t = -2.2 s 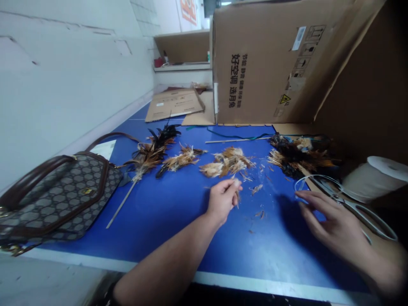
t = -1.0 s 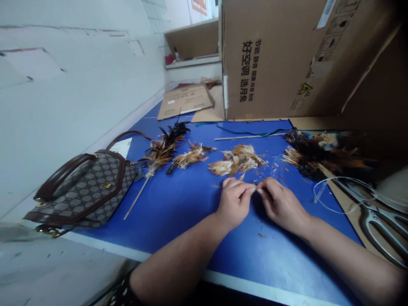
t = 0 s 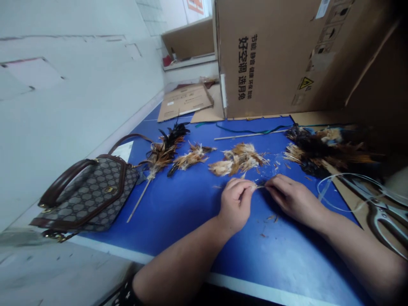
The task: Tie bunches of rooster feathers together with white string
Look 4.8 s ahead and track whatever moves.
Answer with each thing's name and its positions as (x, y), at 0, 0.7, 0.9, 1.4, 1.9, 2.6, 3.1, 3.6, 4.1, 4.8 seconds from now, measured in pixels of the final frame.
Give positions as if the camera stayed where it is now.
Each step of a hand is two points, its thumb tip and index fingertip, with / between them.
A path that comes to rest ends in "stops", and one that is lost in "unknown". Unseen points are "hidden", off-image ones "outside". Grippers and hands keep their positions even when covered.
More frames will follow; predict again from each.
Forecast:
small bunch of brown and cream feathers: (254, 187) (253, 189) (254, 191) (257, 192) (257, 193) (234, 177) (242, 189) (243, 188) (250, 188) (251, 191)
left hand: (251, 187)/(257, 190) (254, 186)/(254, 191) (256, 188)/(255, 192) (262, 191)/(260, 199) (261, 192)/(259, 200) (236, 172)/(239, 176) (248, 180)/(250, 184) (248, 180)/(250, 184) (256, 184)/(254, 194) (256, 188)/(255, 197)
right hand: (269, 189)/(266, 191) (263, 192)/(260, 188) (263, 193)/(260, 192) (265, 192)/(258, 188) (264, 188)/(256, 187) (255, 189)/(243, 188) (256, 205)/(243, 199) (255, 206)/(243, 201) (258, 190)/(255, 187) (259, 192)/(247, 187)

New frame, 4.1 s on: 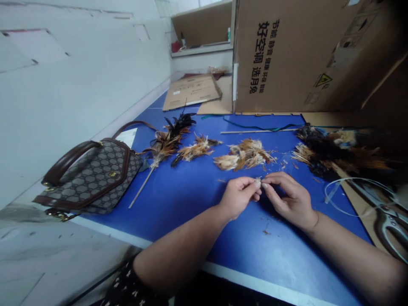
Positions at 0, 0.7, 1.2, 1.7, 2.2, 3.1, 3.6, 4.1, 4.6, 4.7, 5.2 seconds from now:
small bunch of brown and cream feathers: (258, 184) (258, 187) (237, 167) (223, 158) (221, 157) (226, 160) (228, 161) (234, 164) (252, 176) (255, 180) (262, 188)
tuft of brown and cream feathers: hidden hidden hidden hidden hidden hidden hidden (249, 155) (258, 172) (262, 177) (270, 185)
left hand: (265, 181)/(261, 190) (264, 185)/(262, 193) (238, 164)/(241, 167) (224, 153)/(226, 156) (222, 151)/(224, 154) (227, 154)/(228, 157) (228, 155)/(231, 160) (235, 160)/(239, 166) (256, 174)/(258, 176) (260, 178)/(263, 180) (268, 187)/(269, 191)
right hand: (266, 187)/(263, 184) (266, 189)/(256, 182) (279, 183)/(266, 181) (298, 289)/(273, 287) (269, 180)/(258, 173) outside/(289, 259) (262, 208)/(248, 191) (245, 160)/(250, 162) (262, 178)/(263, 182) (264, 185)/(264, 187) (272, 186)/(268, 185)

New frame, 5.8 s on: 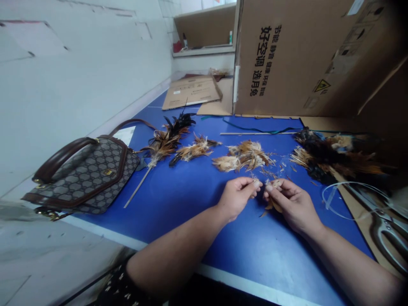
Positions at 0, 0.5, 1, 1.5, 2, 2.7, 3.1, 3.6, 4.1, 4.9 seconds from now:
right hand: (268, 188)/(268, 193) (264, 191)/(264, 196) (262, 192)/(263, 197) (262, 194)/(262, 196) (266, 188)/(264, 197) (266, 189)/(269, 197) (263, 192)/(270, 202) (263, 193)/(270, 205) stops

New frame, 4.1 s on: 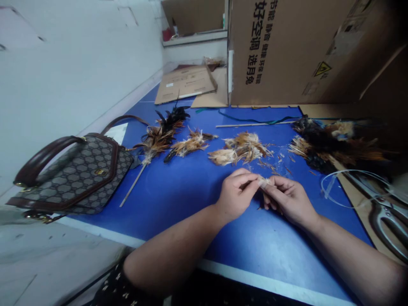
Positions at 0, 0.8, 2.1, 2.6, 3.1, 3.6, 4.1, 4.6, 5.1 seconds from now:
small bunch of brown and cream feathers: (260, 181) (250, 174) (251, 177) (256, 179) (256, 182) (251, 179) (253, 179) (254, 179) (239, 169)
left hand: (261, 181)/(264, 182) (254, 172)/(251, 177) (256, 174)/(254, 180) (261, 178)/(258, 181) (263, 180)/(259, 186) (257, 173)/(252, 181) (258, 174)/(256, 182) (257, 176)/(257, 184) (243, 162)/(238, 177)
right hand: (261, 185)/(269, 198) (260, 184)/(266, 198) (259, 183)/(266, 196) (262, 186)/(260, 195) (262, 186)/(261, 195) (262, 186)/(260, 194) (263, 183)/(265, 194) (262, 183)/(263, 195) (267, 177)/(268, 188)

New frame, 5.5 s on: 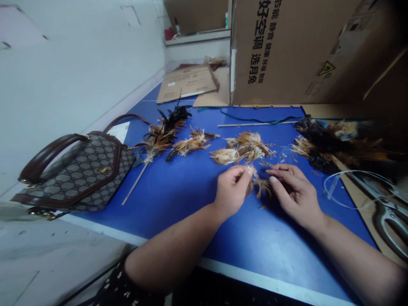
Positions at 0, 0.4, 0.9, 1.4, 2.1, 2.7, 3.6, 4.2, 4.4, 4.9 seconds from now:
small bunch of brown and cream feathers: (250, 173) (258, 180) (258, 182) (260, 181) (257, 181) (263, 188) (262, 186) (261, 185) (258, 180) (242, 171)
tuft of brown and cream feathers: (262, 187) hidden hidden hidden hidden hidden hidden hidden hidden (254, 184)
left hand: (254, 169)/(253, 176) (263, 176)/(265, 180) (262, 174)/(260, 186) (265, 177)/(264, 184) (263, 177)/(259, 187) (271, 185)/(265, 196) (267, 183)/(267, 192) (267, 182)/(265, 197) (259, 176)/(263, 181) (244, 164)/(247, 167)
right hand: (270, 180)/(265, 175) (261, 188)/(258, 190) (264, 186)/(262, 189) (260, 188)/(257, 193) (266, 185)/(266, 179) (267, 185)/(264, 182) (276, 183)/(268, 174) (271, 189)/(261, 177) (271, 185)/(262, 175) (260, 191)/(259, 188)

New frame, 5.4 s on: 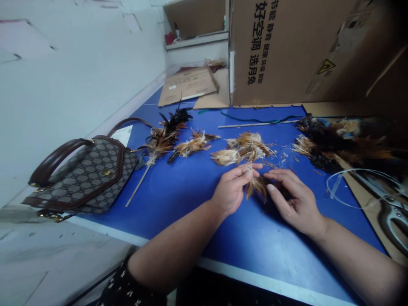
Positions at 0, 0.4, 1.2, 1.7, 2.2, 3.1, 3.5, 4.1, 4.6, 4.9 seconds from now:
small bunch of brown and cream feathers: (251, 177) (239, 170) (256, 183) (256, 185) (257, 187) (264, 186) (250, 175) (250, 174) (253, 176) (254, 177)
tuft of brown and cream feathers: (261, 186) (255, 181) hidden hidden hidden hidden (259, 180) (264, 179) stops
left hand: (255, 171)/(256, 176) (242, 163)/(244, 167) (260, 174)/(263, 176) (262, 176)/(262, 184) (265, 179)/(266, 185) (268, 184)/(263, 197) (253, 170)/(256, 176) (253, 171)/(256, 176) (255, 173)/(258, 177) (258, 175)/(258, 184)
right hand: (270, 188)/(263, 179) (264, 188)/(261, 184) (271, 182)/(271, 185) (274, 183)/(269, 180) (272, 182)/(269, 183) (270, 182)/(267, 184) (262, 188)/(259, 187) (267, 182)/(267, 184) (270, 181)/(269, 174) (266, 184)/(265, 174)

